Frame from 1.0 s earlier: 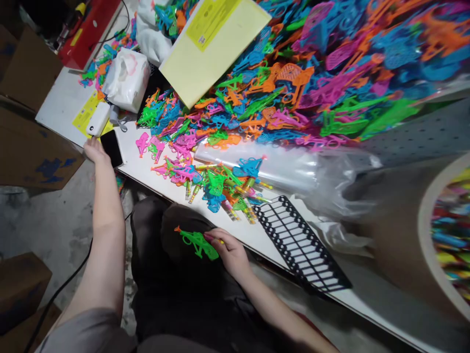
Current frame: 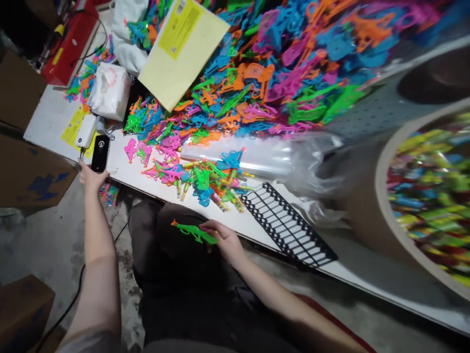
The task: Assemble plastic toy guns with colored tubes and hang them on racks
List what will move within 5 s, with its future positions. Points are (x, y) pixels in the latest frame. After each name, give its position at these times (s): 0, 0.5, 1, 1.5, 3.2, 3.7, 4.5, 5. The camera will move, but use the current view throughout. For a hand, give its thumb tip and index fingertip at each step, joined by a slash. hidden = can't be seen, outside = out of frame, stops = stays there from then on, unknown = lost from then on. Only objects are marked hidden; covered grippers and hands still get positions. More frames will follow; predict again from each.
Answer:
green toy gun: (195, 232) (193, 177) (191, 146) hidden (145, 271) (146, 260) (154, 272) (171, 269)
orange and blue toy guns: hidden hidden hidden hidden (156, 259) (153, 250) (173, 264) (188, 264)
yellow patterned tube: hidden hidden hidden hidden hidden hidden (266, 274) (207, 246)
pink patterned tube: hidden hidden hidden hidden hidden hidden (331, 292) (233, 254)
right hand: (205, 229)/(198, 228) (204, 178)/(200, 175) (192, 154)/(187, 144) (190, 137)/(193, 130) unknown

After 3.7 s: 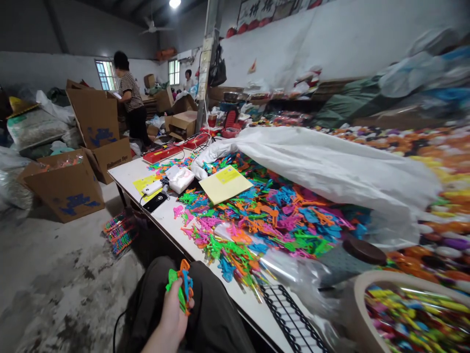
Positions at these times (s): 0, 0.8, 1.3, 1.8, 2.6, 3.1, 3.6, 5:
green toy gun: (175, 287) (192, 291) (198, 308) (201, 314) (195, 318) (203, 323) (206, 326) (218, 323)
orange and blue toy guns: (186, 281) (212, 290) (216, 310) (219, 333) (216, 330) (223, 338) (227, 344) hidden
yellow patterned tube: hidden (294, 314) (233, 308) (239, 320) (238, 334) (238, 334) (239, 334) hidden
pink patterned tube: hidden (338, 326) (260, 324) (250, 332) outside hidden hidden (259, 346)
left hand: (182, 277)/(185, 278) (211, 293)/(200, 281) (219, 317)/(206, 302) (215, 321)/(214, 316) (214, 332)/(215, 322) (222, 336)/(222, 331) (226, 339)/(225, 330) unknown

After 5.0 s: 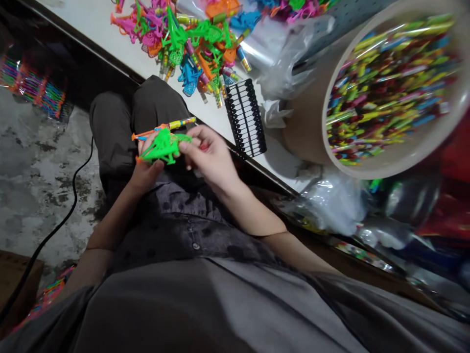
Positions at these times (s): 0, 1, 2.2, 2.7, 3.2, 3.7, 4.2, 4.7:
green toy gun: (163, 147) (169, 156) (157, 128) (164, 53) (224, 88) (233, 113) (289, 99) (265, 110)
orange and blue toy guns: hidden (169, 136) (147, 97) (166, 20) (229, 58) (261, 82) (256, 108) (199, 86)
pink patterned tube: (203, 147) (194, 147) hidden hidden hidden hidden hidden hidden
black plastic rack: (245, 119) (245, 119) (239, 101) (238, 86) (244, 102) (273, 85) (273, 85) (243, 114)
right hand: (183, 137)/(183, 139) (187, 150)/(188, 147) (234, 116)/(231, 108) (234, 111)/(233, 103) (249, 105)/(254, 92) (236, 115)/(236, 92) (250, 116)/(225, 111) (249, 110)/(241, 122)

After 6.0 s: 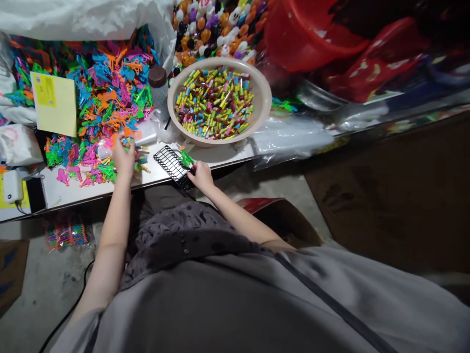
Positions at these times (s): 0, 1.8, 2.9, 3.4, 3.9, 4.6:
green toy gun: (187, 159) hidden hidden hidden hidden (177, 179)
black plastic rack: (173, 167) (163, 177) (159, 185) (159, 186) (161, 185) (153, 183)
yellow label sticker: hidden (167, 176) (163, 183) (164, 185) (164, 184) hidden
left hand: (134, 145)/(125, 137) (160, 181)/(150, 168) (159, 178)/(150, 165) (159, 178)/(154, 167) (160, 179)/(154, 169) (151, 182)/(152, 176)
right hand: (188, 172)/(192, 169) (167, 192)/(160, 198) (170, 194)/(167, 197) unknown

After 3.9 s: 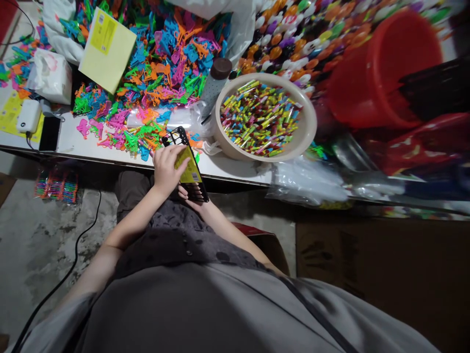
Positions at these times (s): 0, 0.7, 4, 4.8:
green toy gun: hidden (202, 167) (203, 155) (203, 155)
black plastic rack: (187, 166) (177, 161) hidden (172, 197)
yellow label sticker: (188, 167) hidden (164, 202) (169, 204)
left hand: (190, 158)/(185, 148) (174, 160)/(177, 155) unknown
right hand: (187, 179)/(185, 181) (193, 176)/(199, 175) (171, 194)/(171, 196) (174, 203)/(179, 203)

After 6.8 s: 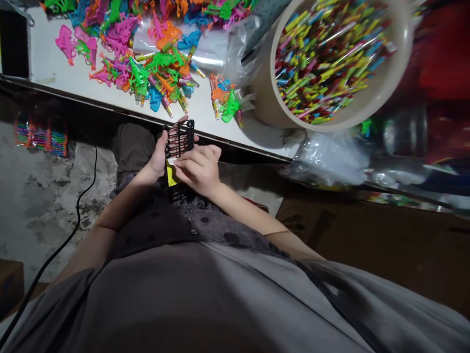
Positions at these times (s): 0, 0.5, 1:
black plastic rack: (181, 157) (178, 157) (168, 151)
left hand: (165, 126)/(184, 119) (155, 123)/(180, 119) (136, 121)/(160, 104)
right hand: (174, 165)/(175, 165) (180, 178)/(179, 175) (181, 183)/(177, 179)

